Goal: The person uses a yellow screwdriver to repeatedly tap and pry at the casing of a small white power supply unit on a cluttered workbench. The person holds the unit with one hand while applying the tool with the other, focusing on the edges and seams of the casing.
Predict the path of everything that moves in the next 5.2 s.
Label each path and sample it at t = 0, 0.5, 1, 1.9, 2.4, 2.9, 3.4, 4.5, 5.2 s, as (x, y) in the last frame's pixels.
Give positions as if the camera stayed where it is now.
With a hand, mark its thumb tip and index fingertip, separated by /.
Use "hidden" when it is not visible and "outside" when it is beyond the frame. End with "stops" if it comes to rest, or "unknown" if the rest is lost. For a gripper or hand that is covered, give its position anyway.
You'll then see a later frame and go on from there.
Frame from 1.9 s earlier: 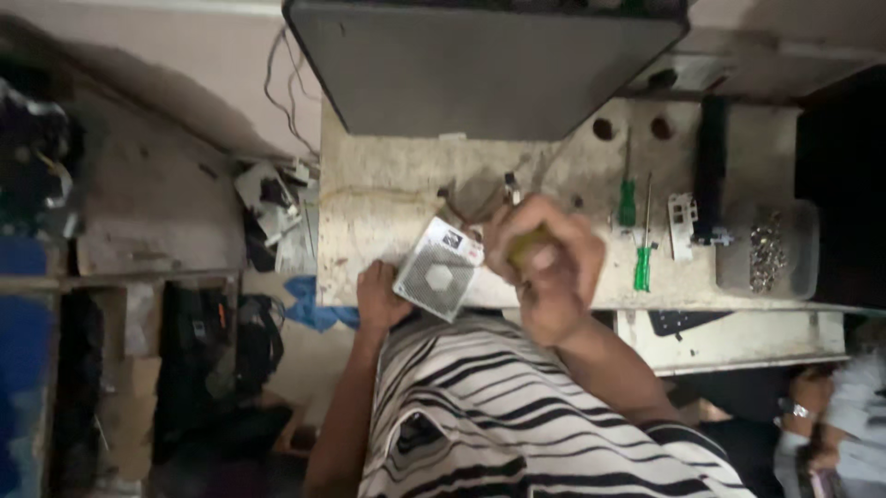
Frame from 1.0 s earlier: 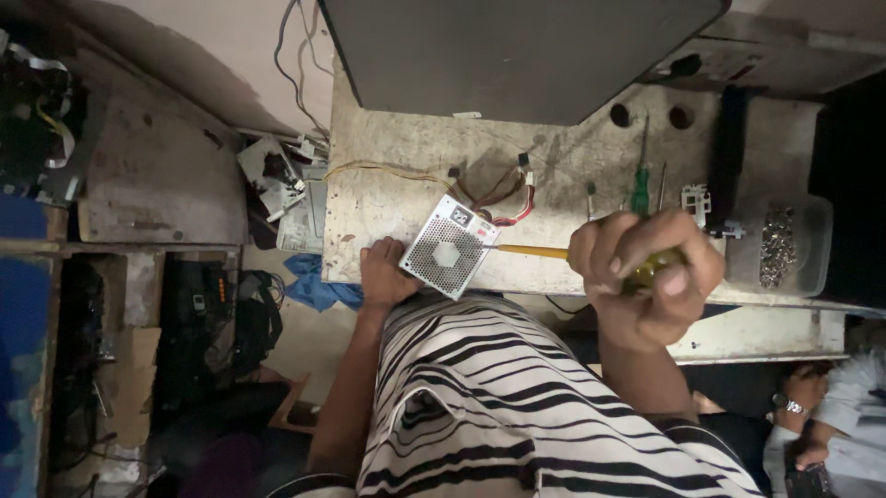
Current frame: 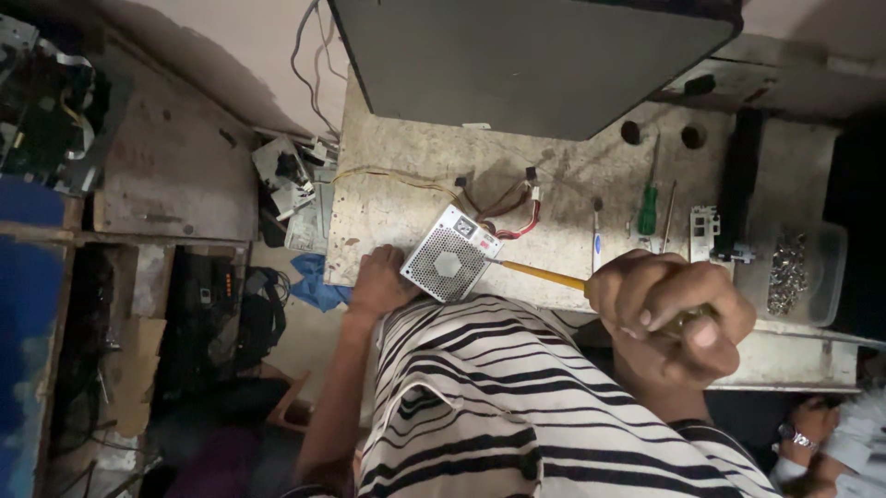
yellow screwdriver: (604, 290) (603, 286) (566, 289) (555, 233) (571, 236) (543, 216) (551, 225) (533, 265) (547, 240)
left hand: (417, 284)/(402, 262) (474, 215)/(451, 199) (465, 213)/(443, 216) (467, 206)/(447, 197) (464, 209)/(443, 208) (464, 208)/(448, 202) (463, 210)/(445, 202) (462, 207)/(444, 198) (462, 211)/(443, 211)
right hand: (687, 333)/(658, 322) (683, 322)/(647, 313) (629, 307)/(605, 329) (569, 234)/(542, 251) (602, 234)/(578, 247) (554, 214)/(542, 241) (553, 226)/(519, 237) (555, 276)/(522, 280) (568, 242)/(531, 242)

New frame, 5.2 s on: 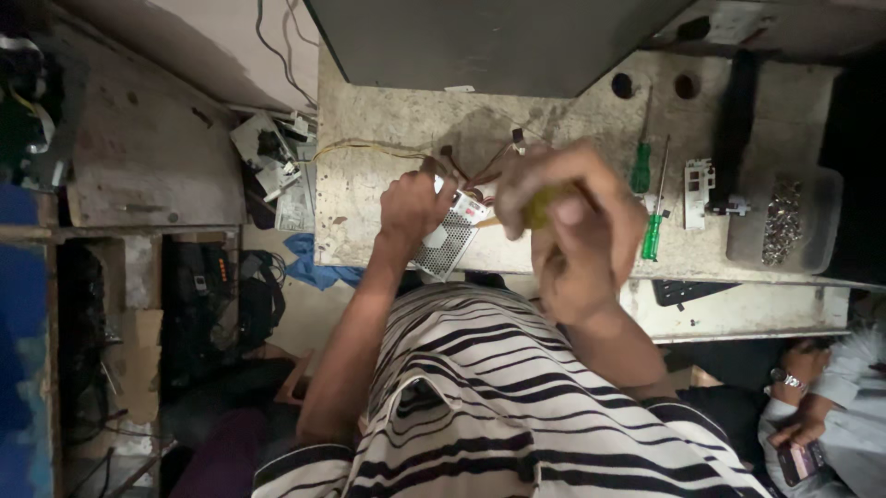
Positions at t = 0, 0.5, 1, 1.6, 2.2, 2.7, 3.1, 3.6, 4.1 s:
yellow screwdriver: (537, 209) (543, 185) (564, 210) (581, 210) (570, 105) (611, 135) (671, 157) (636, 157) (636, 158)
white power supply unit with wires: (443, 231) (445, 233) (445, 236) (451, 240) (454, 179) (460, 185) (450, 179) (440, 179) (442, 177)
left hand: (452, 181)/(432, 182) (455, 183)/(433, 181) (461, 193)/(447, 182) (448, 283)/(471, 203) (456, 203)/(475, 146) (480, 192)/(499, 158) (458, 169)/(452, 127) (454, 147)/(438, 121) (456, 144)/(438, 112)
right hand: (558, 210)/(520, 212) (559, 181)/(522, 187) (593, 218)/(546, 201) (630, 208)/(580, 192) (626, 80)/(572, 80) (687, 104)/(648, 93) (849, 159)/(762, 137) (809, 149)/(723, 143) (797, 150)/(712, 144)

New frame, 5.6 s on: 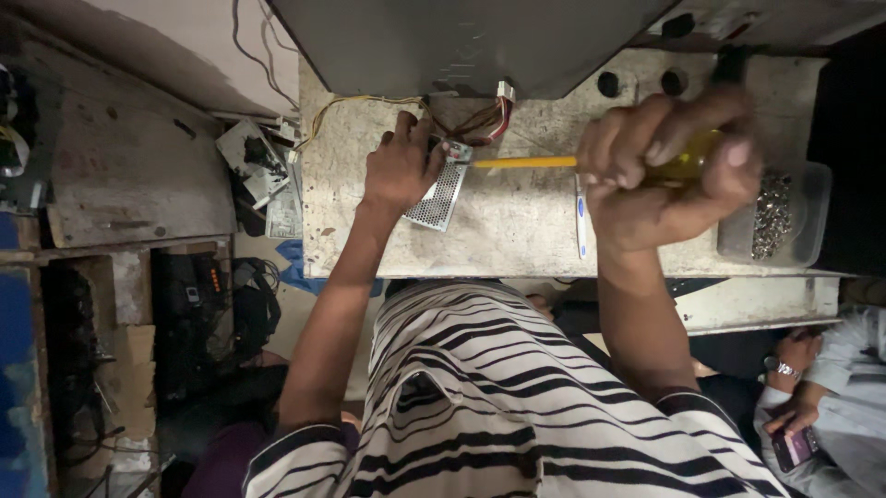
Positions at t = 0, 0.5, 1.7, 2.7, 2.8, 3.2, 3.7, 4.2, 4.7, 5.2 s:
yellow screwdriver: (609, 160) (608, 161) (495, 119) (487, 117) (492, 100) (494, 121) (504, 104) (498, 103) (497, 105) (504, 98)
left hand: (444, 148)/(426, 122) (445, 145)/(425, 120) (447, 145)/(416, 127) (445, 150)/(412, 131) stops
right hand: (747, 145)/(670, 147) (747, 145)/(672, 147) (523, 61)/(497, 82) (494, 85)/(496, 121) (489, 74)/(490, 100) (515, 72)/(504, 100) (533, 46)/(501, 74) (505, 75)/(492, 94) (510, 74)/(490, 96) (528, 57)/(504, 90)

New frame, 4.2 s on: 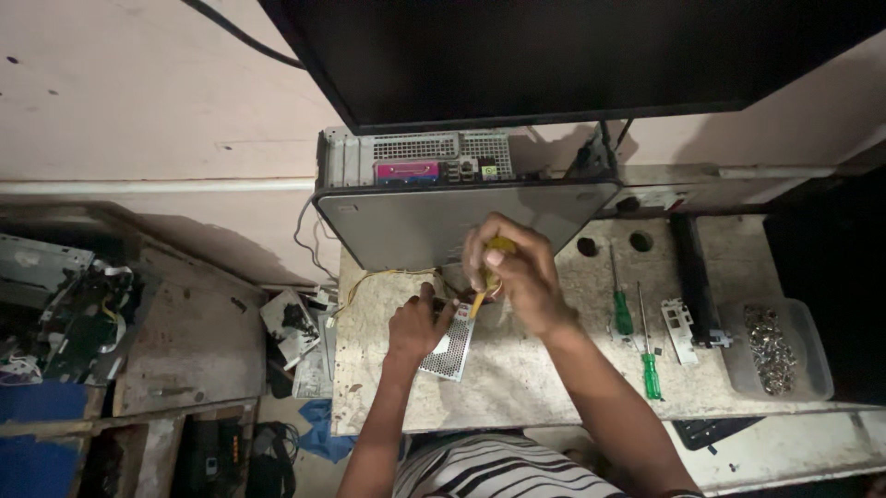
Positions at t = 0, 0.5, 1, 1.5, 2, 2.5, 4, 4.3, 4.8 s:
yellow screwdriver: (490, 274) (489, 276) (494, 271) (492, 284) (490, 289) (489, 294) (485, 278) stops
right hand: (492, 256)/(485, 267) (495, 255)/(484, 269) (506, 244)/(494, 265) (499, 264)/(491, 289) (497, 266)/(496, 293) (498, 258)/(489, 277) (490, 260)/(484, 277) (485, 264)/(480, 273) (486, 279)/(479, 289)

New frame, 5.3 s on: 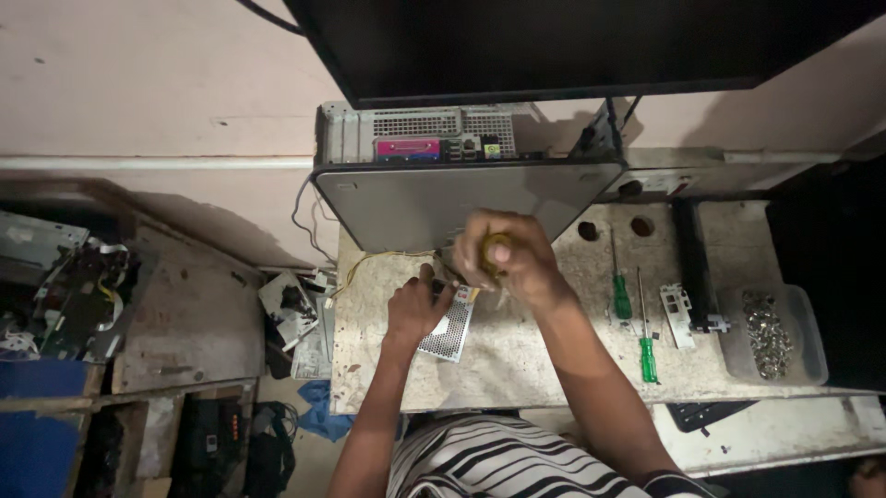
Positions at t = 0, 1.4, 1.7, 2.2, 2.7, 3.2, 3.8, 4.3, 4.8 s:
right hand: (494, 248)/(479, 265) (486, 250)/(480, 263) (494, 239)/(486, 255) (492, 247)/(494, 271) (489, 263)/(491, 289) (498, 247)/(494, 250) (491, 236)/(492, 229) (491, 250)/(505, 219) (523, 245)/(501, 223)

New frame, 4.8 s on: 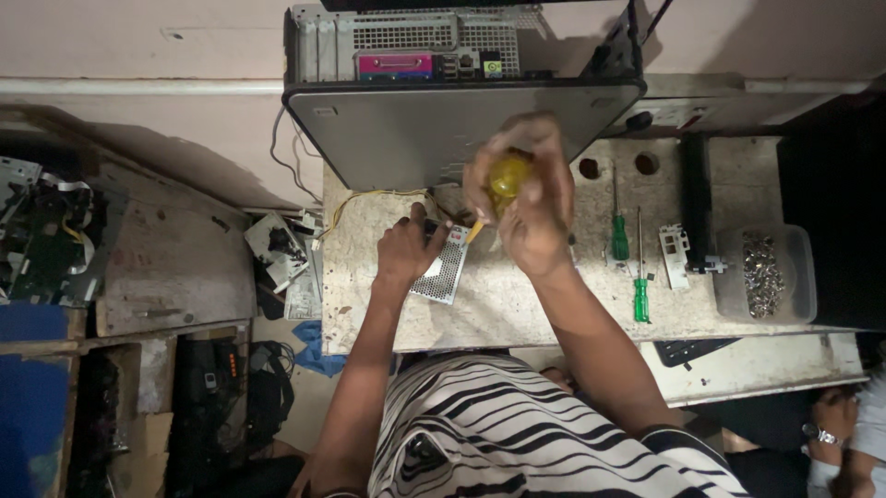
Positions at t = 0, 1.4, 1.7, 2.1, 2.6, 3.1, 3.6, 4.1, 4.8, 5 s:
yellow screwdriver: (500, 194) (365, 344) (437, 272) (614, 194) (659, 187) (592, 209) (662, 227) (615, 287) (594, 285) (589, 284)
right hand: (525, 179)/(501, 154) (352, 339)/(347, 334) (424, 283)/(423, 276) (577, 200)/(563, 200) (645, 182)/(627, 190) (580, 202)/(576, 201) (707, 245)/(713, 215) (800, 302)/(690, 293) (740, 293)/(635, 291) (735, 290)/(627, 291)

